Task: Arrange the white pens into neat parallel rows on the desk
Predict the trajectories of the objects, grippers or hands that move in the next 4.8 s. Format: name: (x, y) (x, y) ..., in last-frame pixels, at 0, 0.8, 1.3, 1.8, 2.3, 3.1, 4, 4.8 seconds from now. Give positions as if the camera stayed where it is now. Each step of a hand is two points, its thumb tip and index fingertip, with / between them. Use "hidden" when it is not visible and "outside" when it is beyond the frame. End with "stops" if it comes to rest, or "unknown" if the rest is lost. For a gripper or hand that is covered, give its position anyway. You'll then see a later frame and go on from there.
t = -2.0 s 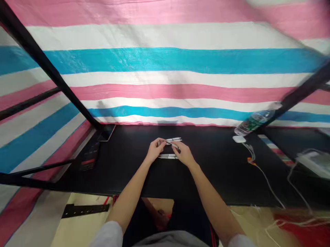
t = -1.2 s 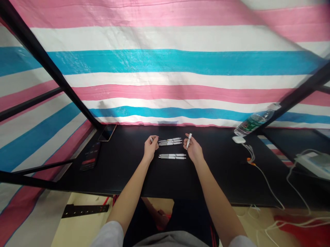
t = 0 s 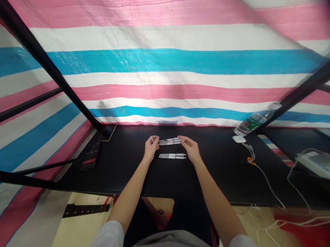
white retractable pen: (183, 140) (177, 146) (178, 146) (178, 145) (176, 147) (183, 142) (183, 142) (186, 140)
gray pen grip section: (153, 140) (157, 143) (151, 139) (154, 140) (156, 141) (159, 141) (161, 139) (162, 137)
thin pen ink refill: hidden (170, 143) (169, 141) (169, 140) (169, 143) (176, 137) stops
left hand: (160, 137)/(159, 138) (166, 142)/(167, 141) (159, 135)/(155, 141) (163, 138)/(161, 140) (165, 140)/(164, 142) (162, 138)/(161, 139) (163, 139)/(163, 137) (162, 139)/(163, 136)
right hand: (181, 140)/(179, 138) (174, 146)/(170, 143) (175, 146)/(172, 144) (175, 145)/(172, 144) (175, 146)/(171, 144) (181, 141)/(178, 140) stops

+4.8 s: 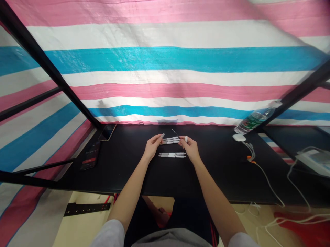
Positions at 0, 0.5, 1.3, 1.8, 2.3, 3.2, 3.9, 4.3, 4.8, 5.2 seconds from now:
white retractable pen: (186, 139) (182, 141) (180, 143) (181, 141) (184, 140) (173, 141) stops
thin pen ink refill: (176, 134) (170, 139) (168, 140) (170, 144) hidden hidden hidden hidden hidden hidden
left hand: (162, 138)/(163, 135) (161, 137)/(160, 136) (161, 137)/(160, 136) (168, 144)/(168, 143) (162, 138)/(162, 138) (165, 141)/(164, 140) (165, 140)/(164, 141) (166, 142)/(165, 138) (163, 138)/(162, 137) (163, 138)/(163, 138)
right hand: (181, 139)/(178, 137) (176, 143)/(173, 141) (175, 145)/(172, 144) (173, 144)/(176, 145) (183, 137)/(183, 137) (176, 143)/(172, 140) (177, 142)/(176, 139) (179, 139)/(178, 141) stops

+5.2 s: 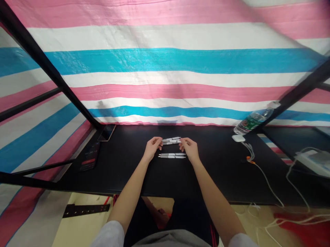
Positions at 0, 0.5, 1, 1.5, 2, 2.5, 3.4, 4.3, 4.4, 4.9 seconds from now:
white retractable pen: (173, 141) (173, 141) (173, 142) (173, 142) (180, 139) (192, 141) (188, 141) (172, 146) (172, 147) (171, 149)
left hand: (162, 138)/(162, 139) (164, 141)/(162, 138) (164, 140)/(163, 142) (164, 140)/(163, 142) (164, 140)/(165, 141) (158, 136)/(160, 139) (161, 138)/(162, 141) (165, 147)/(168, 145) (165, 148)/(167, 147) (166, 151)/(166, 149)
right hand: (180, 138)/(180, 141) (180, 138)/(180, 141) (180, 138)/(180, 141) (181, 138)/(180, 141) (188, 135)/(186, 136) (208, 135)/(201, 140) (203, 133)/(198, 140) (180, 142)/(181, 146) (179, 143)/(180, 147) (178, 145)/(178, 149)

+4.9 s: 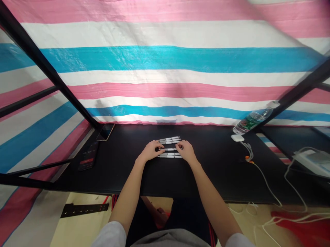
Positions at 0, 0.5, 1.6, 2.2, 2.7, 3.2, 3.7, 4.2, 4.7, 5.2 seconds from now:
left hand: (165, 150)/(165, 149) (171, 157)/(170, 151) (159, 144)/(161, 140) (160, 143)/(161, 139) (160, 143)/(161, 138) (159, 144)/(160, 142) (160, 142)/(162, 142) (162, 139)/(162, 141) (159, 137)/(157, 146) (166, 143)/(166, 141)
right hand: (177, 145)/(177, 149) (173, 145)/(175, 151) (178, 144)/(175, 140) (179, 144)/(177, 136) (180, 142)/(178, 138) (180, 144)/(178, 142) (178, 142)/(177, 141) (179, 140)/(178, 140) (174, 145)/(171, 142) (176, 145)/(173, 145)

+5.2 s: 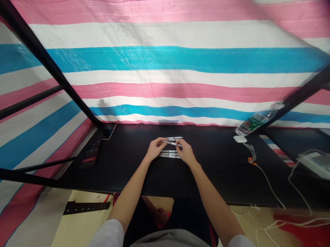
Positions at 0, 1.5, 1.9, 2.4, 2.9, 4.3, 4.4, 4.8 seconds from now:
white retractable pen: (172, 143) (172, 142) (179, 145) (177, 146) (178, 146) (187, 137) stops
gray pen grip section: hidden hidden (150, 137) (159, 141) (155, 139) (151, 137) stops
left hand: (168, 143)/(168, 141) (165, 139)/(165, 140) (155, 135)/(155, 138) (166, 140)/(166, 140) (162, 137)/(161, 138) (158, 134)/(155, 138) stops
right hand: (177, 146)/(174, 145) (175, 145)/(170, 142) (177, 143)/(173, 141) (175, 145)/(169, 142) (174, 145)/(172, 141) (187, 138)/(186, 134) (185, 138)/(185, 135) (185, 138)/(183, 135)

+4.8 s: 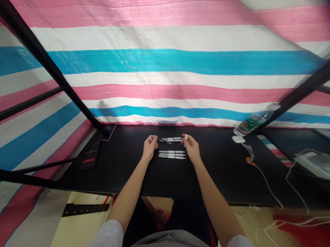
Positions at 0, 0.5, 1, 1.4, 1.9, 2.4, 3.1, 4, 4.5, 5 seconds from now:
white retractable pen: (186, 139) (175, 146) (176, 147) (177, 146) (177, 146) (176, 146) (182, 143) (182, 143) (180, 145) (179, 146)
gray pen grip section: (151, 139) (157, 142) (153, 139) (152, 140) (151, 140) (155, 141) (159, 140) stops
thin pen ink refill: (166, 141) (168, 142) (169, 141) (171, 139) (169, 141) (168, 142) (175, 137) (175, 137) (172, 140) (169, 142)
left hand: (158, 136)/(156, 139) (165, 141)/(165, 143) (159, 136)/(161, 138) (158, 136)/(161, 137) (159, 137)/(161, 137) (163, 139)/(164, 140) (162, 139)/(164, 137) (159, 137)/(161, 137) stops
right hand: (184, 139)/(182, 135) (172, 148)/(170, 145) (175, 146)/(170, 144) (176, 146)/(172, 141) (175, 146)/(172, 144) (175, 146)/(171, 145) (180, 143)/(177, 140) (180, 142)/(177, 140) (177, 144)/(174, 142) (176, 145)/(172, 143)

